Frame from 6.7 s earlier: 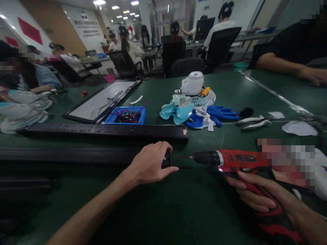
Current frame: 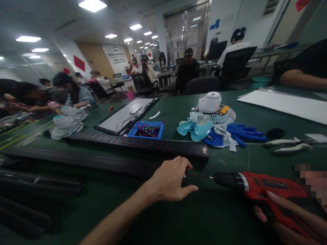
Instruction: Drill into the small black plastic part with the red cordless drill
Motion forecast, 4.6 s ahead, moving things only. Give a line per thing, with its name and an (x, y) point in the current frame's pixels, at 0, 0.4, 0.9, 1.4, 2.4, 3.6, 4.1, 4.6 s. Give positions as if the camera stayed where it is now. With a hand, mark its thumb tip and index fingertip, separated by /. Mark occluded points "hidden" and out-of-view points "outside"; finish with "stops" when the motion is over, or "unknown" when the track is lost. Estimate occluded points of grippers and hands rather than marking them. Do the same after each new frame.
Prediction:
red and black cordless drill: hidden (275, 192) (275, 192) (276, 192) (279, 194) (277, 193) (279, 195) (282, 197)

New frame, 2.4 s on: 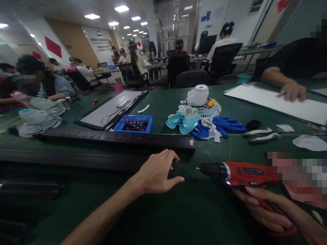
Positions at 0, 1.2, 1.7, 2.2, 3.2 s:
right hand: (246, 187)/(252, 204) (246, 186)/(236, 199) (244, 187)/(227, 187) (242, 189)/(227, 188) (245, 187)/(251, 204)

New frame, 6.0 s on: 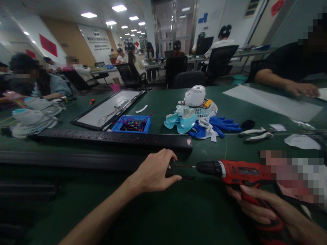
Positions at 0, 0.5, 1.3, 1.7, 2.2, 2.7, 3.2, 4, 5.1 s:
right hand: (241, 186)/(234, 198) (240, 180)/(224, 193) (238, 176)/(226, 194) (240, 177)/(224, 192) unknown

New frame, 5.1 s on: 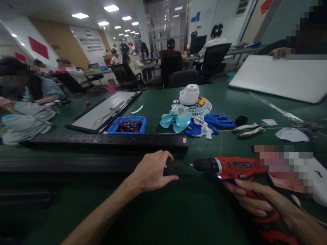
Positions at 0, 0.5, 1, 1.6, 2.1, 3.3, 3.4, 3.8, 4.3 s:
right hand: (233, 178)/(241, 194) (236, 178)/(242, 193) (237, 180)/(237, 192) (238, 184)/(235, 196) (238, 181)/(237, 194) (232, 181)/(219, 186) (230, 182)/(218, 186) (231, 182)/(218, 185) (232, 178)/(238, 192)

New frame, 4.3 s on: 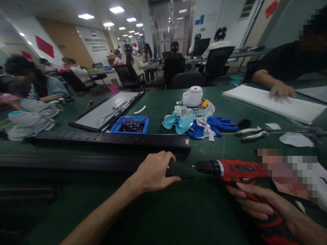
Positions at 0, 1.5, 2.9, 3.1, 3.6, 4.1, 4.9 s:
right hand: (236, 182)/(241, 196) (234, 181)/(243, 197) (235, 176)/(228, 195) (234, 175)/(228, 195) (232, 175)/(227, 196) (234, 179)/(229, 195) (234, 173)/(229, 194)

